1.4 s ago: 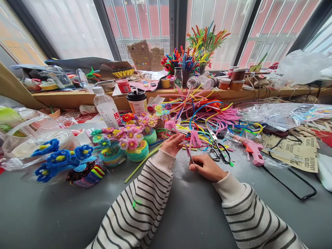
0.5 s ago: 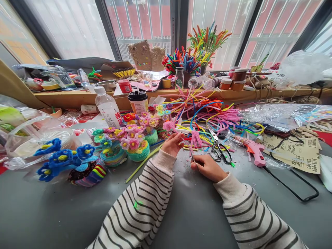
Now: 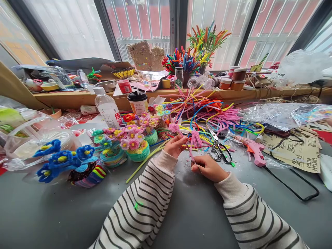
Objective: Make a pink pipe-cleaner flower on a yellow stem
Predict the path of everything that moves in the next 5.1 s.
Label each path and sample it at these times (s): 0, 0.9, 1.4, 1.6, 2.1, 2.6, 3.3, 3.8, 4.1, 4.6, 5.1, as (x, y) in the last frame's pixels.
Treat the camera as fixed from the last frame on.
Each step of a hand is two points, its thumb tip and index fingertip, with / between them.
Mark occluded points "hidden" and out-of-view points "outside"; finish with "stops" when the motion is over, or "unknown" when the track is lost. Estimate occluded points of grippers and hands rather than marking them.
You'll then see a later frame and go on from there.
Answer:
pink pipe-cleaner flower: (174, 129) (170, 122) (167, 121) (165, 122) (166, 123) (165, 126) (171, 123) (167, 123) (170, 123) (169, 123) (174, 123)
left hand: (186, 138)/(184, 139) (179, 134)/(176, 137) (177, 133)/(175, 136) (176, 132)/(174, 136) (177, 133)/(176, 136) (180, 134)/(176, 134) (178, 133)/(174, 136) (175, 132)/(172, 135) (178, 133)/(174, 135) (178, 133)/(173, 135) (181, 134)/(176, 137)
right hand: (190, 167)/(199, 172) (188, 171)/(196, 176) (185, 172)/(197, 175) (185, 169)/(200, 172) (186, 171)/(197, 174) (188, 160)/(199, 169) (184, 173)/(196, 173) (186, 166)/(200, 170) (185, 171)/(197, 172) (186, 165)/(199, 170) (184, 169)/(198, 171)

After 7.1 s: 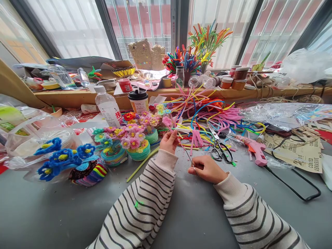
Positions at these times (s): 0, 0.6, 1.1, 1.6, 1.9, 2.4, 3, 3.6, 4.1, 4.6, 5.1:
right hand: (186, 171)/(200, 172) (187, 168)/(202, 170) (186, 169)/(200, 171) (188, 163)/(201, 169) (195, 159)/(196, 173) (192, 168)/(196, 178) (188, 166)/(199, 174) (186, 171)/(199, 174) (189, 171)/(198, 177) (188, 172)/(198, 178) (188, 166)/(199, 174)

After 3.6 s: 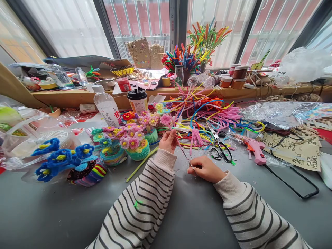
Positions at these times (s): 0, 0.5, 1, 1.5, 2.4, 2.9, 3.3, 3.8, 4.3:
left hand: (175, 130)/(174, 134) (176, 131)/(174, 134) (177, 131)/(174, 134) (175, 130)/(172, 132) (176, 130)/(172, 132) (179, 131)/(175, 133) (178, 131)/(174, 132) (182, 134)/(177, 132) (182, 133)/(176, 132)
right hand: (185, 170)/(199, 173) (188, 170)/(198, 176) (187, 171)/(197, 177) (187, 165)/(198, 174) (193, 164)/(195, 175) (190, 167)/(197, 175) (187, 162)/(198, 171) (188, 162)/(196, 174) (190, 165)/(197, 172)

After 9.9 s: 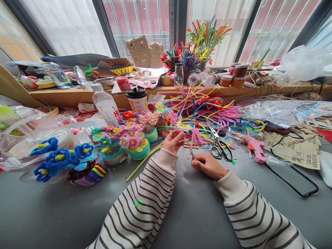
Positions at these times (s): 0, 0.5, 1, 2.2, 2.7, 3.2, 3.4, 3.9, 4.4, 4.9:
pink pipe-cleaner flower: (173, 120) (174, 120) (169, 121) (173, 121) (169, 120) (171, 118) (169, 117) (167, 142) (184, 155) (186, 158)
thin metal tweezers: (193, 156) (192, 155) (194, 152) (192, 154) (195, 152) (192, 152) (198, 142) (204, 141) (202, 144) (200, 148)
left hand: (184, 134)/(179, 132) (185, 134)/(180, 134) (183, 133)/(178, 132) (185, 135)/(179, 133) (181, 132)/(177, 131) (181, 131)/(177, 131) (180, 131)/(178, 130) (189, 136)/(188, 132) (192, 139)/(188, 132) (196, 143)/(189, 136)
right hand: (191, 161)/(198, 171) (190, 162)/(197, 173) (192, 158)/(197, 170) (189, 159)/(197, 170) (192, 157)/(199, 168) (189, 158)/(202, 165) (197, 147)/(204, 159) (201, 143)/(204, 156) (200, 145)/(201, 159) (198, 152)/(200, 163)

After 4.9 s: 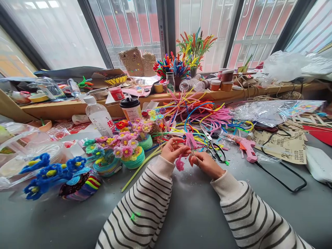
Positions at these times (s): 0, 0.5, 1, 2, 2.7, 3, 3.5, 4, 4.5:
pink pipe-cleaner flower: (180, 163) (187, 164) (181, 163) (184, 169) (183, 169) (182, 171) (182, 172) (182, 179) (176, 149)
thin metal tweezers: (192, 152) (195, 148) (191, 152) (190, 155) (192, 152) (193, 153) (194, 152) (197, 148) (198, 143)
left hand: (188, 148)/(182, 142) (188, 150)/(189, 151) (190, 152)/(184, 153) (191, 155)/(185, 156) (191, 155)/(185, 156) (192, 158)/(186, 158) (193, 159)/(186, 159) (195, 165)/(188, 163) (178, 140)/(174, 142)
right hand: (191, 157)/(194, 167) (192, 154)/(197, 164) (192, 159)/(191, 168) (189, 160)/(193, 171) (195, 158)/(189, 167) (192, 157)/(194, 168) (192, 154)/(197, 166) (194, 151)/(201, 163) (196, 148)/(195, 161)

